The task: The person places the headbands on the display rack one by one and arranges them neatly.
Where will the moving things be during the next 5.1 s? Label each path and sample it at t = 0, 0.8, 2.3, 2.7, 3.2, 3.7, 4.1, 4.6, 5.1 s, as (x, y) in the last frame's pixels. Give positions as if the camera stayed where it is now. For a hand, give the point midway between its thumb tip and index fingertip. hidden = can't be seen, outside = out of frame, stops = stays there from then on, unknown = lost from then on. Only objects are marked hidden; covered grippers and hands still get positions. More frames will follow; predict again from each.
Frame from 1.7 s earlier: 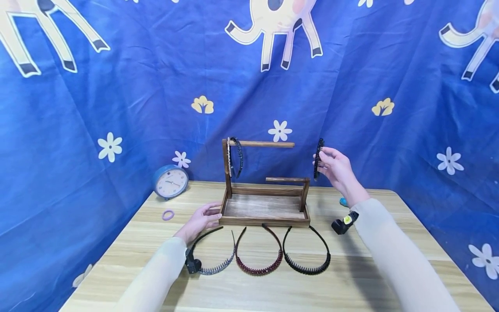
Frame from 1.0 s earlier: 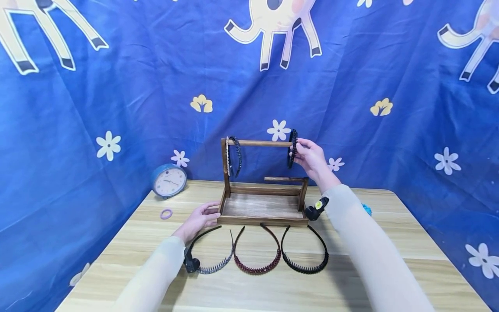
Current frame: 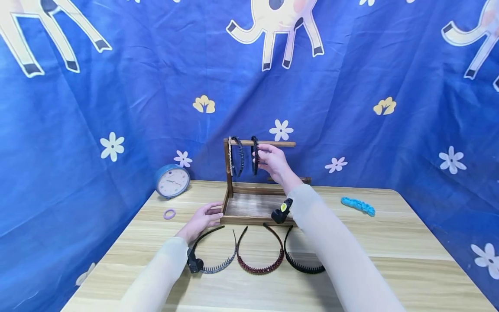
right hand: (244, 149) (236, 149) (241, 156) (247, 158) (258, 166) (270, 181) (286, 200) (303, 233) (308, 256)

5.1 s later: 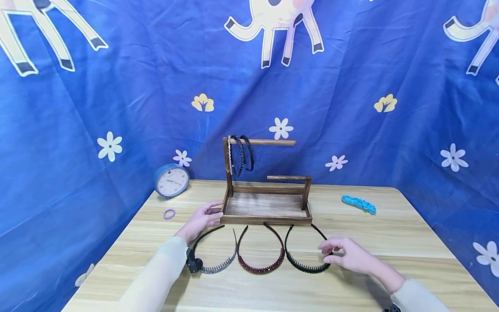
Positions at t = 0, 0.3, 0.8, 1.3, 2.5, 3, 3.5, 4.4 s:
black toothed headband: (310, 270) (310, 270) (311, 270) (312, 266) (322, 227) (327, 221) (335, 202) (330, 174)
right hand: (309, 255) (308, 266) (309, 273) (309, 270) (317, 239) (320, 229) (327, 209) (321, 177)

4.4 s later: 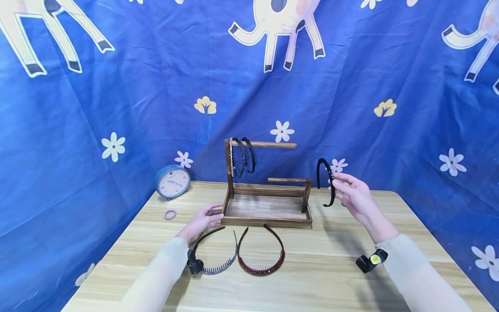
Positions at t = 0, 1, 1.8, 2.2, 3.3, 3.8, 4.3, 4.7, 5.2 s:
black toothed headband: (331, 176) (311, 146) (289, 144) (275, 145) (260, 152) stops
right hand: (321, 179) (301, 147) (277, 142) (263, 143) (249, 150) (247, 149) (251, 151) (261, 152) (268, 164)

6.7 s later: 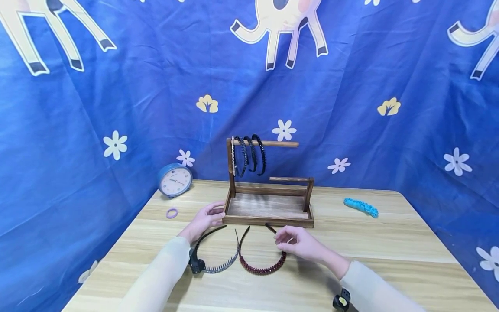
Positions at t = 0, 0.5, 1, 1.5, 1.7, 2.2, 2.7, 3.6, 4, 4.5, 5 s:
dark red toothed headband: (262, 271) (262, 272) (263, 273) (264, 267) (267, 264) (272, 253) (280, 236) (307, 213) (318, 208) (340, 194) (348, 171)
right hand: (263, 244) (260, 266) (256, 278) (258, 274) (259, 270) (262, 258) (270, 240) (291, 211) (304, 206) (328, 194) (336, 170)

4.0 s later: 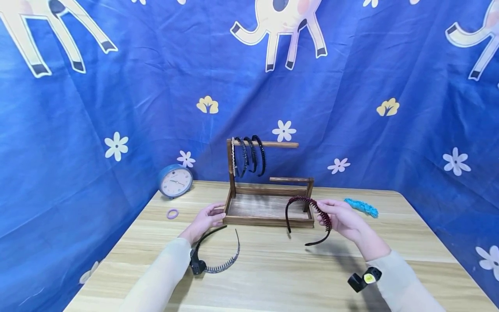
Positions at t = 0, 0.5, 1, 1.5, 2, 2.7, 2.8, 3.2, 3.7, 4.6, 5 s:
dark red toothed headband: (318, 208) (340, 194) (348, 171) (341, 153) (330, 146) (320, 138) (317, 136) (307, 139) (291, 140) (274, 150) (271, 150)
right hand: (304, 205) (328, 194) (335, 170) (328, 150) (318, 142) (308, 131) (306, 131) (295, 133) (279, 135) (260, 145) (257, 147)

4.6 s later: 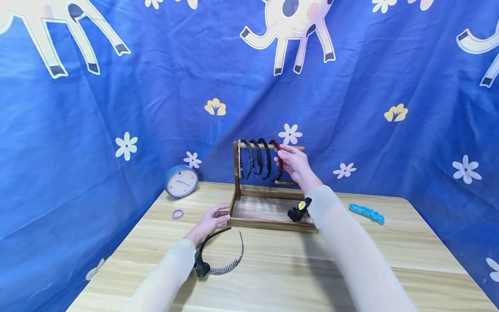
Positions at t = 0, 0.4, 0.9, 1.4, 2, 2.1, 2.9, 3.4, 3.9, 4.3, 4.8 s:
left hand: (216, 212) (216, 212) (216, 212) (216, 212) (216, 212) (216, 212) (216, 212) (216, 211) (213, 212) (203, 212) (192, 212)
right hand: (266, 148) (263, 149) (264, 151) (265, 153) (271, 155) (272, 156) (270, 174) (261, 194) (242, 218) (221, 239) (206, 261)

